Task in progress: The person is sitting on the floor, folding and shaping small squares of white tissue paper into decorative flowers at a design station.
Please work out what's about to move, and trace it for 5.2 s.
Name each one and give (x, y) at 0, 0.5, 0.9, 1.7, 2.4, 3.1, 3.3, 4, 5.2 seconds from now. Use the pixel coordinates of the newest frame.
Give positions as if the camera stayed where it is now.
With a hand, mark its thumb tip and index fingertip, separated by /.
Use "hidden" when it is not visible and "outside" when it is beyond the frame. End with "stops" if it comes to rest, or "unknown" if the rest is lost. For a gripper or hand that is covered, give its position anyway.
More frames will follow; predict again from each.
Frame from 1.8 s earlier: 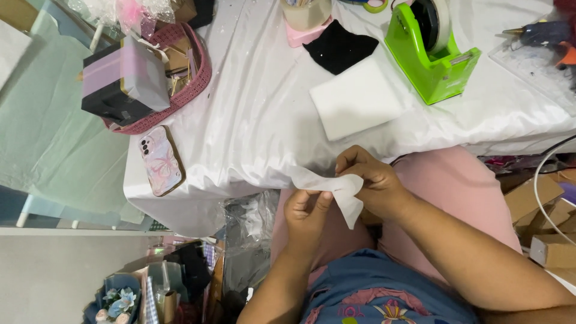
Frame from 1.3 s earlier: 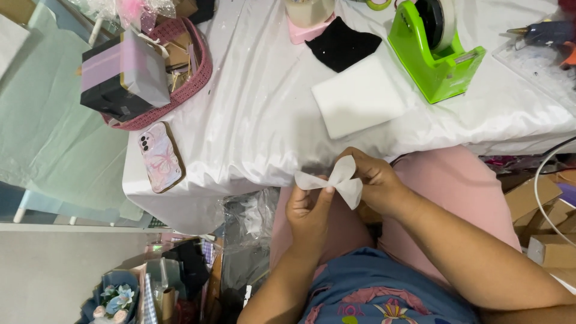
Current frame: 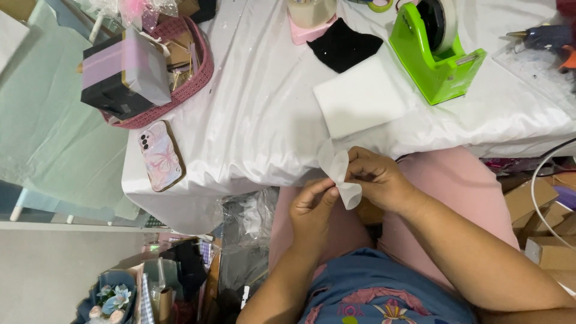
white tissue paper square: (338, 176) (341, 181) (336, 187) (324, 185) (318, 181) (315, 181) (316, 182) (323, 177) (315, 189)
strip of clear tape: hidden hidden hidden hidden (487, 58) (483, 63) (480, 66) (344, 207) (341, 182)
left hand: (341, 191)/(337, 181) (340, 191)/(337, 186) (339, 192)/(337, 190) (333, 198)/(332, 179) (328, 194)/(328, 183) (328, 194)/(328, 186) (329, 194)/(327, 185) (331, 201)/(332, 190) (326, 204)/(323, 186)
right hand: (342, 183)/(341, 183) (341, 185)/(342, 183) (349, 188)/(347, 185) (478, 44)/(476, 51) (501, 67)/(500, 69) (494, 67)/(482, 82) (489, 68)/(480, 83) (356, 222)/(371, 217) (356, 186)/(343, 176)

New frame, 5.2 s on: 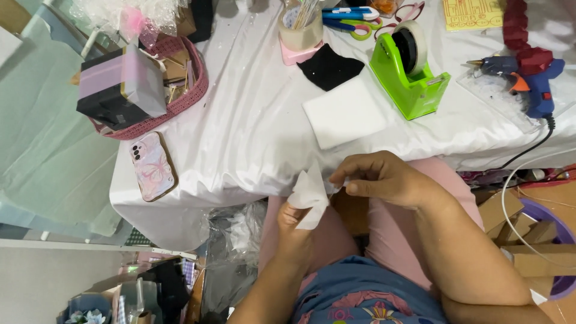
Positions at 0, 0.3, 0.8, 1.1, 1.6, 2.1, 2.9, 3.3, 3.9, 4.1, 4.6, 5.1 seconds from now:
white tissue paper square: (309, 196) (301, 194) (310, 200) (313, 204) (309, 211) (314, 182) (312, 185) (312, 182) (317, 190) (312, 190) (327, 194) (300, 189)
left hand: (320, 211)/(316, 194) (314, 207)/(314, 196) (316, 216)/(316, 202) (323, 213)/(307, 189) (325, 210)/(313, 185) (323, 199)/(316, 195) (323, 198)/(320, 194) (321, 195)/(318, 196) (319, 198)/(323, 200) (322, 197)/(317, 196) (327, 198)/(320, 196) (314, 197)/(306, 182)
right hand: (349, 191)/(337, 182) (352, 211)/(338, 183) (334, 205)/(331, 202) (333, 209)/(331, 203) (331, 215)/(330, 210) (327, 193)/(330, 193) (327, 192)/(329, 198) (327, 195)/(332, 198) (334, 191)/(328, 192) (330, 193)/(327, 195) (331, 193)/(329, 176) (321, 195)/(323, 184)

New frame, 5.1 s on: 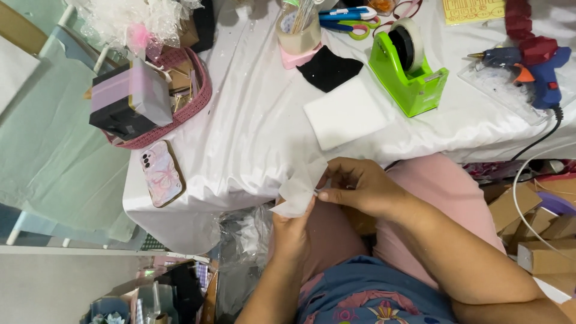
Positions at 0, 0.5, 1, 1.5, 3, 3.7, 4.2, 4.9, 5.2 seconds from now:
left hand: (314, 198)/(306, 183) (310, 197)/(312, 187) (313, 200)/(312, 195) (316, 206)/(314, 198) (311, 202)/(316, 197) (313, 200)/(315, 199) (313, 202)/(310, 186) (309, 196)/(314, 190) (304, 192)/(310, 192)
right hand: (320, 195)/(322, 185) (318, 199)/(324, 188) (320, 208)/(330, 200) (324, 206)/(330, 201) (334, 205)/(331, 196) (327, 194)/(320, 179) (323, 203)/(314, 183) (325, 196)/(325, 184) (327, 191)/(326, 179)

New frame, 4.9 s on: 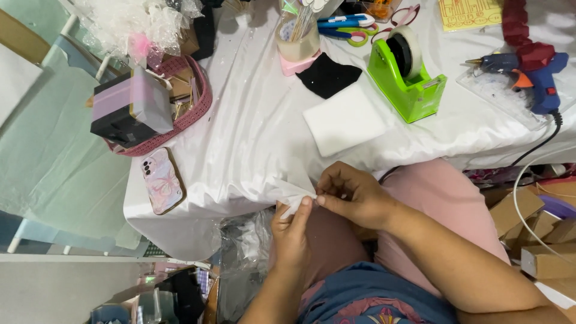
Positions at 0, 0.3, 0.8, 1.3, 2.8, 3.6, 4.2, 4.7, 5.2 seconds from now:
white tissue paper square: (296, 190) (292, 188) (289, 192) (301, 196) (294, 192) (314, 188) (322, 188) (278, 191) (217, 239)
left hand: (306, 203)/(312, 197) (301, 199)/(307, 199) (305, 202)/(306, 196) (317, 202)/(296, 183) (311, 192)/(310, 194) (320, 198)/(314, 187) (317, 198)/(313, 193) (275, 207)/(269, 203) (213, 250)/(211, 247)
right hand: (322, 203)/(322, 191) (323, 198)/(323, 187) (319, 200)/(317, 194) (326, 196)/(308, 182) (316, 189)/(310, 187) (321, 191)/(317, 190) (317, 224)/(352, 141) (335, 226)/(370, 155) (335, 192)/(343, 150)

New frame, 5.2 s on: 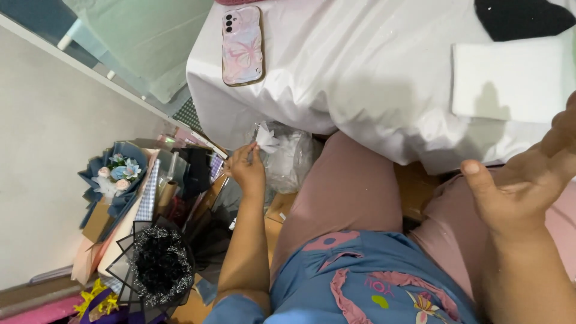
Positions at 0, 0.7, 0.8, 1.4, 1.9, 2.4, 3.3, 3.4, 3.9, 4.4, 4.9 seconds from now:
white tissue paper square: hidden (510, 74) (510, 74) (483, 115) outside outside (491, 132) (483, 130) (472, 128) (483, 111) (494, 117)
left hand: (258, 148)/(256, 144) (297, 143)/(280, 124) (311, 144)/(295, 124) (472, 152)/(480, 116) (489, 126)/(483, 91) (495, 131)/(497, 80) (401, 110)/(460, 148) (417, 131)/(465, 121) (465, 146)/(467, 129) (457, 122)/(469, 116) (483, 142)/(480, 116)
right hand: (468, 159)/(571, 114) (491, 119)/(487, 101) (496, 111)/(492, 98) (512, 109)/(515, 102) outside outside (496, 144)/(527, 128) (489, 138)/outside (486, 140)/outside (481, 152)/(455, 128) (484, 140)/(483, 128)

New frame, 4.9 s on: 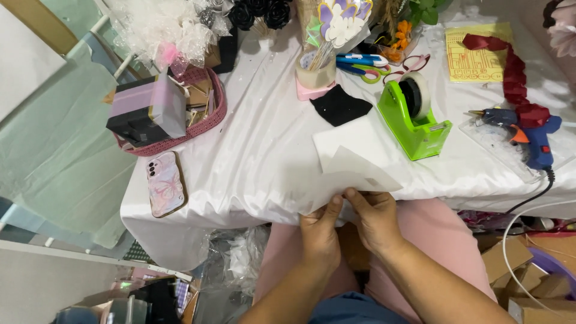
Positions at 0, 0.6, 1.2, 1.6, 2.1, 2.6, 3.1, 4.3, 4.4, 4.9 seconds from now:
white tissue paper square: (342, 180) (341, 192) (326, 201) (337, 197) (340, 189) (343, 186) (345, 186) (348, 196) (346, 200) (348, 204)
left hand: (340, 200)/(333, 182) (338, 198)/(327, 183) (336, 201)/(326, 187) (341, 200)/(329, 186) (341, 198)/(333, 188) (340, 200)/(334, 197) (341, 197)/(336, 191) (344, 201)/(342, 196) (338, 196)/(335, 194) (332, 192)/(336, 198)
right hand: (351, 194)/(348, 186) (347, 198)/(349, 186) (338, 211)/(342, 201) (348, 201)/(347, 201) (344, 206)/(351, 188) (349, 199)/(347, 184) (347, 203)/(349, 189) (348, 201)/(354, 201) (344, 203)/(350, 199) (341, 204)/(345, 196)

